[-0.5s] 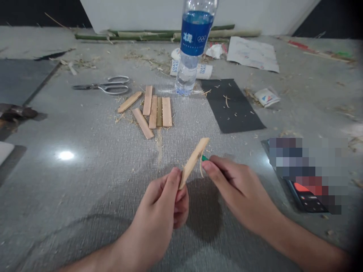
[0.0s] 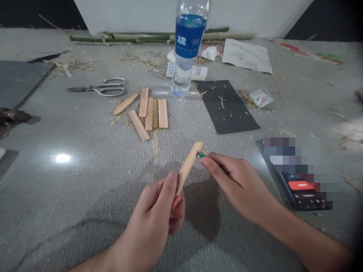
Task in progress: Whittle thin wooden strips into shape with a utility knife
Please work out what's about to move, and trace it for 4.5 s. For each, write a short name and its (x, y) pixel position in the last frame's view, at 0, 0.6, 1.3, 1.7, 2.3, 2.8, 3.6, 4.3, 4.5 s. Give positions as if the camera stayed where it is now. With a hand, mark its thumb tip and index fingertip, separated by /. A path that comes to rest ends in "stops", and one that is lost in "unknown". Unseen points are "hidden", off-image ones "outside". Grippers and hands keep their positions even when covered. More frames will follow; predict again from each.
flat pale wooden strip: (188, 165) (183, 164) (188, 163) (191, 173) (188, 163) (179, 166) (177, 160) (176, 158) (180, 158)
green and black utility knife: (204, 156) (230, 134) (200, 188) (210, 154) (197, 184) (190, 177) (202, 182) (208, 177) (204, 183)
left hand: (178, 171)/(170, 204) (175, 170)/(165, 204) (174, 171)/(169, 207) (179, 176)/(174, 214) (176, 172)/(172, 206) (176, 172)/(172, 202) (174, 165)/(170, 192) (171, 163)/(167, 192) (173, 165)/(168, 195)
right hand: (200, 163)/(215, 181) (225, 140)/(236, 162) (189, 191)/(205, 205) (202, 164)/(214, 182) (192, 187)/(199, 197) (187, 180)/(198, 185) (190, 182)/(186, 185) (199, 175)/(196, 175) (194, 184)/(190, 185)

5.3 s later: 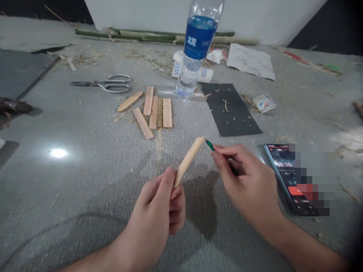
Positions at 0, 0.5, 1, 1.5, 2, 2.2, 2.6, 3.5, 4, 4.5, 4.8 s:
flat pale wooden strip: (186, 162) (195, 176) (196, 178) (186, 166) (184, 166) (183, 165) (182, 164) (184, 168) (191, 179) (190, 175) (190, 176)
green and black utility knife: (222, 154) (215, 179) (213, 173) (208, 183) (207, 184) (205, 181) (189, 172) (206, 182) (213, 154) (246, 154) (269, 152)
left hand: (183, 165)/(171, 198) (192, 173)/(175, 205) (184, 195)/(181, 205) (168, 188)/(176, 196) (178, 184)/(174, 196) (176, 184)/(174, 197) (174, 184)/(174, 194) (178, 189)/(177, 200) (184, 195)/(181, 209) stops
right hand: (213, 158)/(212, 158) (201, 184)/(195, 166) (207, 179)/(195, 166) (204, 184)/(192, 176) (199, 184)/(189, 180) (198, 182)/(190, 181) (195, 180)/(188, 174) (199, 182)/(190, 181) (207, 156)/(200, 154) (237, 155)/(237, 149) (258, 150)/(257, 146)

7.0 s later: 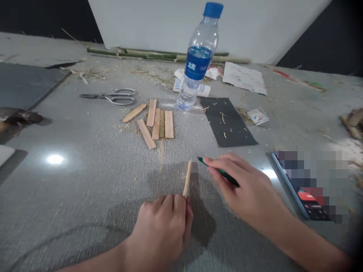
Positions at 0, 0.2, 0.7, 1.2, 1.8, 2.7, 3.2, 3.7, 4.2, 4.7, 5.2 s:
flat pale wooden strip: (187, 184) (183, 178) (184, 180) (186, 178) (187, 179) (187, 181) (189, 177) (188, 177) (187, 176) stops
green and black utility knife: (220, 172) (197, 183) (210, 177) (192, 186) (205, 195) (210, 197) (209, 198) (209, 199) (208, 198) (193, 188) (208, 197)
left hand: (184, 202)/(181, 217) (179, 199)/(178, 213) (182, 200)/(179, 214) (179, 204)/(180, 211) (175, 202)/(180, 211) (184, 198)/(182, 213) (175, 203)/(182, 209) (174, 202)/(181, 210) (176, 200)/(180, 210) (177, 198)/(180, 211) (183, 197)/(181, 210)
right hand: (212, 172)/(204, 166) (206, 188)/(194, 182) (203, 178)/(195, 177) (204, 193)/(193, 187) (203, 198)/(195, 196) (207, 196)/(196, 191) (207, 196)/(195, 192) (205, 198)/(195, 197) (204, 197)/(195, 198) (208, 199)/(192, 189) (203, 197)/(194, 196)

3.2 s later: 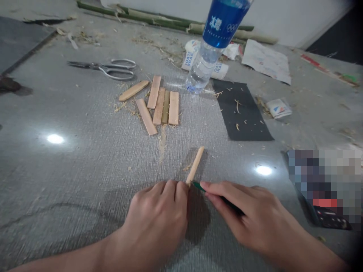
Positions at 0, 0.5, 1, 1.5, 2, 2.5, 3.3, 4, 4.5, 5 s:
green and black utility knife: (217, 197) (217, 199) (215, 198) (197, 184) (215, 196) (198, 183) (196, 186) (214, 195) (197, 177) (212, 199)
left hand: (175, 198)/(182, 206) (173, 197)/(181, 206) (176, 195)/(181, 207) (177, 193)/(180, 207) (184, 193)/(182, 207) (180, 193)/(180, 208) (177, 194)/(180, 208) (184, 191)/(181, 209) (171, 199)/(180, 209) (178, 194)/(180, 207)
right hand: (214, 195)/(200, 189) (211, 197)/(199, 195) (210, 196)/(199, 196) (214, 197)/(196, 185) (209, 196)/(198, 193) (212, 196)/(196, 183) (208, 198)/(195, 189) (207, 196)/(197, 194) (214, 196)/(197, 182) (209, 199)/(195, 192)

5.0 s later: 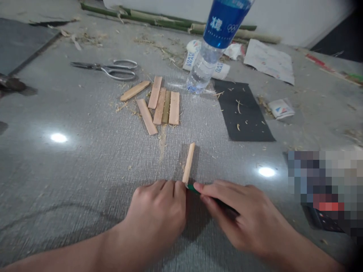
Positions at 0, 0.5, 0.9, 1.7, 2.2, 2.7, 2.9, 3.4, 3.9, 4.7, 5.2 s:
flat pale wooden strip: (188, 167) (188, 167) (188, 167) (190, 167) (195, 169) (191, 170) stops
green and black utility knife: (211, 199) (216, 196) (214, 194) (214, 199) (208, 192) (216, 202) (217, 200) (201, 175) (201, 193) (210, 185) (201, 194)
left hand: (177, 194)/(179, 206) (179, 192)/(179, 207) (178, 193)/(178, 208) (183, 191)/(176, 203) (189, 191)/(177, 202) (183, 191)/(175, 208) (184, 191)/(177, 207) (188, 195)/(179, 211) (186, 194)/(178, 211) (186, 198)/(179, 214) (186, 197)/(179, 213)
right hand: (208, 199)/(195, 191) (211, 197)/(197, 191) (208, 195)/(196, 194) (208, 199)/(196, 190) (206, 196)/(205, 199) (211, 201)/(194, 185) (212, 199)/(195, 185) (219, 197)/(200, 178) (216, 203)/(198, 192) (216, 194)/(199, 180) (216, 204)/(196, 190)

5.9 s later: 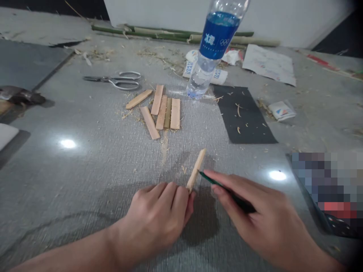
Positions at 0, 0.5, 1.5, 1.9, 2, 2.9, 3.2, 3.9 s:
flat pale wooden strip: (195, 172) (216, 182) (208, 168) (208, 171) (208, 172) (204, 164) (202, 164) (206, 165)
green and black utility knife: (226, 191) (245, 173) (241, 185) (241, 191) (241, 192) (222, 199) (215, 197) (216, 195)
left hand: (190, 196)/(180, 212) (196, 208)/(195, 203) (208, 199)/(206, 221) (208, 201)/(198, 228) (209, 202)/(198, 228) (198, 182)/(198, 196) (194, 183)/(195, 197) (205, 185)/(201, 211)
right hand: (218, 190)/(206, 174) (223, 175)/(223, 196) (213, 191)/(210, 189) (214, 192)/(210, 195) (214, 191)/(212, 195) (214, 202)/(198, 186) (212, 203)/(194, 187) (210, 199)/(208, 206)

